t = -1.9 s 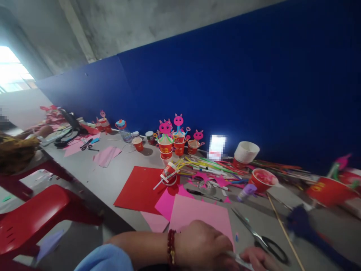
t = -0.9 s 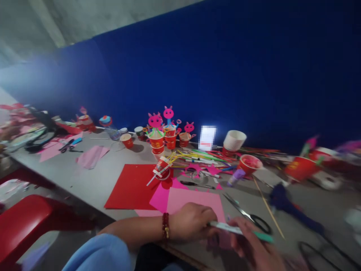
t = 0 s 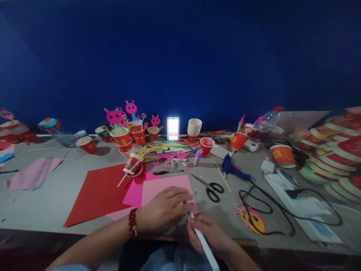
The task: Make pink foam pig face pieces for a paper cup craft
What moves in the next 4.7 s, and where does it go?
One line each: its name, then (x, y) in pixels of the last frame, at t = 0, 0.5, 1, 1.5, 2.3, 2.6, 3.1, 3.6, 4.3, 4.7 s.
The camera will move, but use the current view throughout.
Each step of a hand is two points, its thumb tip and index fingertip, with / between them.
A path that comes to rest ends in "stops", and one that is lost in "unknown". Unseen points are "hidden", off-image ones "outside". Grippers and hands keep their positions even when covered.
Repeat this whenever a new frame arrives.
white marker with green end: (203, 242) (209, 252) (260, 238) (199, 205) (195, 205) (196, 205) (202, 203) (188, 198) (204, 193) (191, 199)
green marker cap: (193, 201) (185, 248) (158, 210) (171, 196) (170, 195) (170, 196) (168, 189) (169, 191) (162, 187) (167, 189)
left hand: (185, 216)/(193, 210) (191, 259)/(182, 252) (158, 211)/(163, 213) (174, 203)/(180, 204) (172, 203)/(180, 204) (172, 203)/(180, 204) (171, 193)/(176, 190) (170, 194)/(175, 194) (165, 188)/(163, 192) (169, 192)/(168, 193)
right hand: (187, 213)/(194, 242) (192, 249)/(188, 252) (243, 220)/(242, 229) (189, 207)/(189, 209) (189, 206)/(189, 211) (189, 205)/(190, 210) (192, 199)/(193, 202) (180, 197)/(178, 198) (195, 185)/(190, 188) (184, 193)/(185, 198)

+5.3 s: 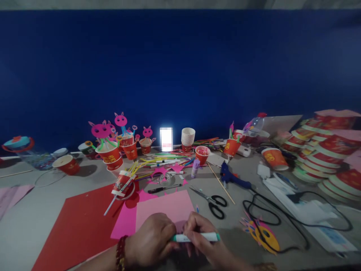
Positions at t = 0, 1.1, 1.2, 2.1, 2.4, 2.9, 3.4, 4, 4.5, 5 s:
white marker with green end: (197, 237) (184, 178) stops
green marker cap: (174, 238) (177, 184) stops
light pink foam sheet with cut-out edge: (167, 216) (167, 216) (167, 216) (167, 216) (167, 216) (167, 216) (167, 216) (167, 216) (167, 216) (166, 223)
small blue and pink foam ear pieces: hidden hidden hidden hidden hidden (187, 236) (186, 238) (199, 211) stops
left hand: (180, 247)/(174, 242) (181, 219)/(186, 213) (182, 224)/(185, 222) (170, 221)/(181, 218) (166, 240)/(175, 234) (174, 245)/(182, 235) (181, 248)/(187, 227) (181, 250)/(184, 228) (168, 220)/(171, 216) (156, 210)/(154, 202)
right hand: (186, 227)/(190, 235) (192, 209)/(187, 195) (182, 217)/(179, 205) (187, 196)/(187, 204) (200, 234)/(198, 236) (198, 252)/(188, 243) (201, 250)/(187, 245) (216, 222)/(203, 215) (201, 253)/(194, 237) (199, 238)/(194, 237)

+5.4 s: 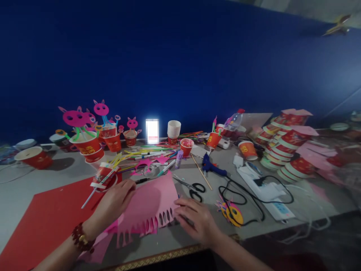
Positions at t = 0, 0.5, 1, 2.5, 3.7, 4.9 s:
light pink foam sheet with cut-out edge: (148, 205) (161, 205) (200, 245) (192, 214) (189, 213) (189, 213)
small blue and pink foam ear pieces: (179, 198) (179, 198) (179, 198) hidden (175, 186) (171, 185)
left hand: (135, 189)/(135, 192) (143, 182)/(143, 179) (159, 244)/(172, 218) (178, 241)/(181, 207) (174, 236)/(177, 208) (174, 236)/(177, 211)
right hand: (179, 216)/(174, 213) (190, 188)/(192, 193) (227, 229)/(221, 221) (207, 200)/(200, 190) (177, 184)/(173, 184) (175, 183)/(172, 184)

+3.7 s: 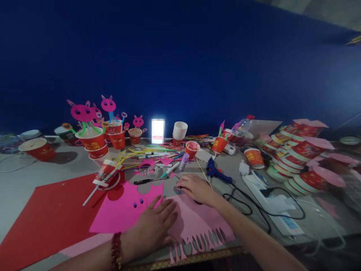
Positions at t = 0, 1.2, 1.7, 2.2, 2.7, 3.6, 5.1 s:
small blue and pink foam ear pieces: (179, 190) (175, 189) (174, 187) (163, 199) (161, 198) (162, 198) (157, 198)
black-handled scissors: (197, 194) (197, 194) (197, 194) (197, 194) (197, 194) (192, 187) (169, 217)
left hand: (176, 244)/(180, 214) (176, 243)/(180, 216) (172, 228)/(179, 218) (163, 199)/(162, 201) (163, 199)/(159, 201) (163, 199)/(160, 204) (160, 199)/(156, 203)
right hand: (181, 189)/(176, 188) (179, 187)/(176, 188) (179, 187)/(178, 187) (165, 201)/(169, 198) (162, 202)/(166, 205) (194, 193)/(195, 193) (169, 227)/(177, 231)

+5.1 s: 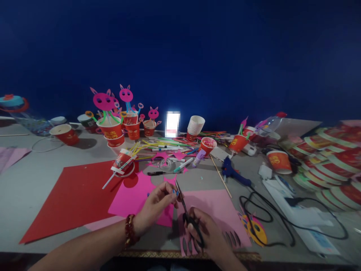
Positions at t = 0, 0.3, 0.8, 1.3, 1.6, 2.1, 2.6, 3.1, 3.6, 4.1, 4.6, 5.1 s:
small blue and pink foam ear pieces: (175, 193) (175, 193) (175, 192) (176, 193) (178, 195) (178, 195) (179, 202) (181, 208) (180, 207) (180, 207) (180, 208) (181, 199)
black-handled scissors: (187, 213) (186, 214) (186, 212) (188, 212) (194, 199) (189, 193) (193, 216) (197, 219) (196, 217) (195, 218) (196, 218) (192, 197)
left hand: (176, 193)/(171, 197) (176, 193)/(172, 197) (176, 194)/(172, 196) (176, 194)/(172, 196) (177, 194)/(175, 198) (176, 194)/(175, 197) (180, 203)/(175, 203) (184, 210)/(177, 210) (184, 210)/(178, 209) (184, 210)/(179, 210) (184, 210)/(178, 210) (180, 198)/(174, 200)
right hand: (185, 222)/(191, 226) (183, 222)/(190, 227) (181, 221)/(190, 226) (183, 220)/(194, 226) (181, 211)/(188, 203) (175, 199)/(183, 196) (195, 224)/(198, 221) (197, 233)/(206, 224) (193, 233)/(206, 223) (195, 233)/(206, 223) (194, 232)/(206, 223) (174, 208)/(185, 200)

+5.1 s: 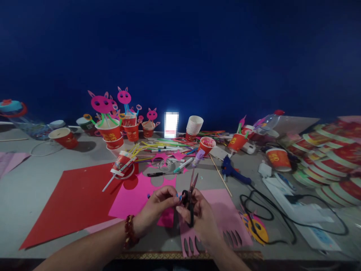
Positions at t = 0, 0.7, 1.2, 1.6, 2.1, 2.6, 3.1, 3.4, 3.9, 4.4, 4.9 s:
small blue and pink foam ear pieces: (181, 199) (181, 205) (180, 203) (178, 200) (174, 200) (173, 201) (174, 201) (174, 201) (176, 200) (175, 195) (177, 193)
black-handled scissors: (190, 196) (192, 193) (196, 192) (195, 199) (189, 212) (189, 215) (189, 215) (189, 214) (192, 209) (202, 209) (202, 200)
left hand: (180, 199)/(175, 200) (183, 204)/(178, 206) (183, 201)/(177, 206) (180, 198)/(176, 204) (177, 197)/(172, 203) (176, 199)/(173, 202) (177, 200)/(173, 203) (177, 199)/(172, 204) (177, 197)/(174, 203) (177, 192)/(173, 197) (178, 192)/(173, 197)
right hand: (174, 209)/(185, 200) (180, 206)/(190, 198) (181, 204)/(188, 198) (183, 210)/(191, 204) (183, 222)/(194, 220) (184, 227)/(195, 224) (184, 228)/(198, 222) (183, 225)/(199, 222) (187, 217)/(196, 218) (196, 219)/(207, 219) (201, 209)/(206, 202)

